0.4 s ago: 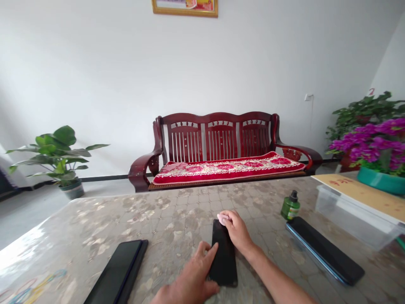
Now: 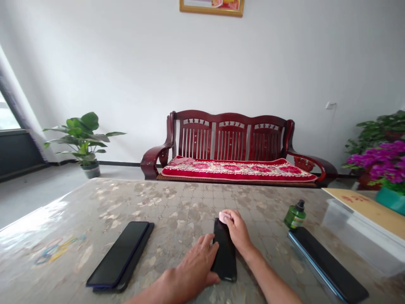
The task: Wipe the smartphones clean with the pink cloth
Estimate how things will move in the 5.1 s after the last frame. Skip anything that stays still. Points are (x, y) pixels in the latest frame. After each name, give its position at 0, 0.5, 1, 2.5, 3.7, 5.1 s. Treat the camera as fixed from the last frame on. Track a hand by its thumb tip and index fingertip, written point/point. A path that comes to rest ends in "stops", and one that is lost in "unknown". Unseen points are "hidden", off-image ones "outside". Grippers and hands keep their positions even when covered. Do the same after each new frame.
small pink cloth: (223, 218) (221, 227) (219, 223) (227, 235) (230, 232) (218, 226)
left hand: (214, 281)/(221, 251) (221, 281)/(221, 248) (223, 282)/(222, 249) stops
right hand: (227, 218)/(222, 215) (223, 225)/(218, 228) (222, 223)/(217, 230) (230, 233)/(225, 238) (233, 230)/(229, 234) (222, 225)/(218, 231)

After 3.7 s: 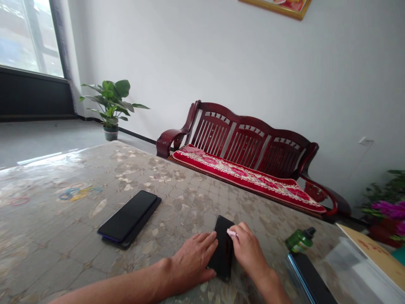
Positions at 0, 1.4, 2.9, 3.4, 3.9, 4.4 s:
small pink cloth: (231, 232) (221, 222) (225, 220) (228, 225) (229, 232) (231, 237)
right hand: (235, 231)/(229, 233) (225, 223)/(219, 227) (229, 221)/(223, 224) (231, 226)/(225, 230) (234, 231)/(227, 235) (235, 236)/(229, 239)

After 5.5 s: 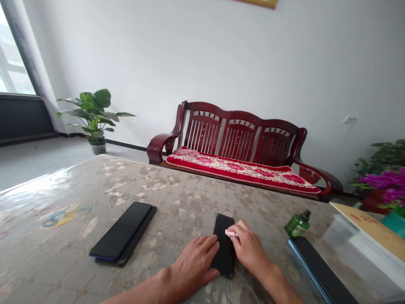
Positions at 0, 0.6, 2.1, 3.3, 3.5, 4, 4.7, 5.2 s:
black smartphone: (223, 245) (224, 244) (223, 242) (226, 254) (226, 254) (226, 255) stops
small pink cloth: (230, 233) (229, 239) (247, 220) (235, 232) (232, 230) (230, 230) (229, 230) (229, 234)
left hand: (217, 273)/(221, 249) (217, 274)/(222, 248) (209, 244)/(225, 224) (216, 289)/(228, 257) (216, 289)/(228, 256) (212, 286)/(229, 260) (214, 286)/(229, 260) (221, 286)/(228, 263)
right hand: (234, 231)/(228, 234) (233, 239)/(226, 243) (250, 222)/(249, 217) (236, 230)/(234, 228) (235, 228)/(229, 226) (233, 235)/(226, 227) (232, 233)/(227, 234) (231, 235)/(226, 237)

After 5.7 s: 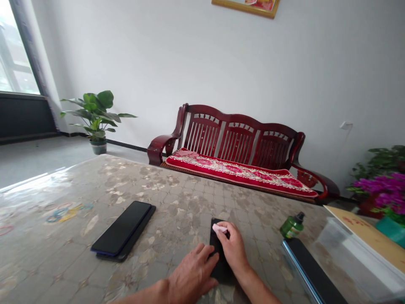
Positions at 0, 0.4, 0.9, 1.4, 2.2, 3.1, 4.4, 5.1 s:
black smartphone: (221, 252) (217, 246) (218, 247) (218, 247) (217, 247) (216, 242) (217, 245) (216, 246)
small pink cloth: (219, 228) (219, 236) (217, 224) (217, 218) (212, 233) (218, 219) (225, 239) (224, 243)
left hand: (216, 284)/(219, 261) (211, 278)/(215, 258) (214, 278)/(215, 260) (215, 277)/(215, 262) (215, 281)/(216, 258) (212, 271)/(213, 256) (212, 276)/(213, 261) (212, 275)/(213, 260)
right hand: (219, 228)/(218, 228) (220, 236)/(217, 238) (220, 225)/(217, 229) (219, 219)/(215, 224) (215, 232)/(211, 237) (220, 219)/(218, 225) (226, 237)/(223, 243) (226, 242)/(222, 246)

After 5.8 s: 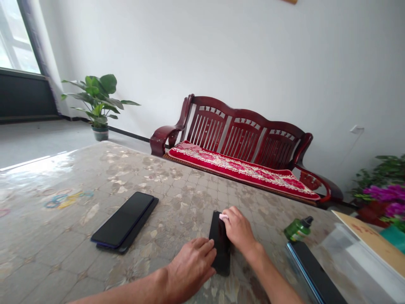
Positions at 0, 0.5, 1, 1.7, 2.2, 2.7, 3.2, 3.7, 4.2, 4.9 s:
black smartphone: (220, 242) (219, 239) (218, 237) (217, 235) (218, 234) (217, 234) (216, 234) (216, 233) (219, 231) (211, 221)
small pink cloth: (223, 216) (219, 216) (215, 220) (218, 209) (219, 211) (222, 211) (219, 202) (221, 201) (230, 200) (233, 205)
left hand: (215, 273)/(216, 258) (214, 265)/(215, 254) (213, 261)/(215, 250) (212, 262)/(214, 250) (210, 258)/(214, 248) (210, 260)/(214, 237) (208, 260)/(206, 234) (208, 257)/(204, 235) (207, 240)/(206, 242) (199, 222)/(202, 219)
right hand: (226, 216)/(223, 222) (221, 214)/(218, 220) (217, 217)/(214, 222) (220, 210)/(217, 213) (221, 211)/(218, 215) (221, 211)/(220, 214) (219, 202)/(217, 204) (221, 200)/(219, 202) (231, 198)/(230, 204) (233, 205)/(231, 208)

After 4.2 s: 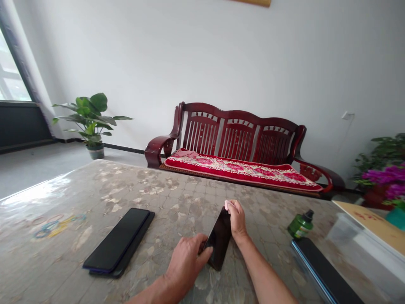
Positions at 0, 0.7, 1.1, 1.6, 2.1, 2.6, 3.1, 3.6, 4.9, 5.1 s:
black smartphone: (219, 238) (209, 229) (207, 231) (207, 232) (206, 233) (207, 233) (209, 231) (213, 229) (222, 216) (219, 219)
small pink cloth: (228, 204) (230, 209) (220, 215) (217, 218) (216, 219) (218, 217) (223, 215) (238, 208) (236, 207) (229, 211)
left hand: (207, 250)/(207, 252) (197, 231)/(200, 228) (198, 233)/(201, 230) (199, 231)/(202, 230) (199, 232)/(202, 230) (200, 231)/(202, 228) (198, 231)/(202, 229) (199, 230)/(202, 228) (222, 214)/(219, 220) (220, 213)/(216, 222)
right hand: (229, 202)/(228, 208) (231, 209)/(229, 212) (224, 214)/(219, 219) (221, 216)/(217, 219) (221, 217)/(215, 220) (222, 217)/(217, 218) (226, 215)/(221, 216) (235, 208)/(234, 210) (238, 209)/(232, 204) (233, 213)/(225, 209)

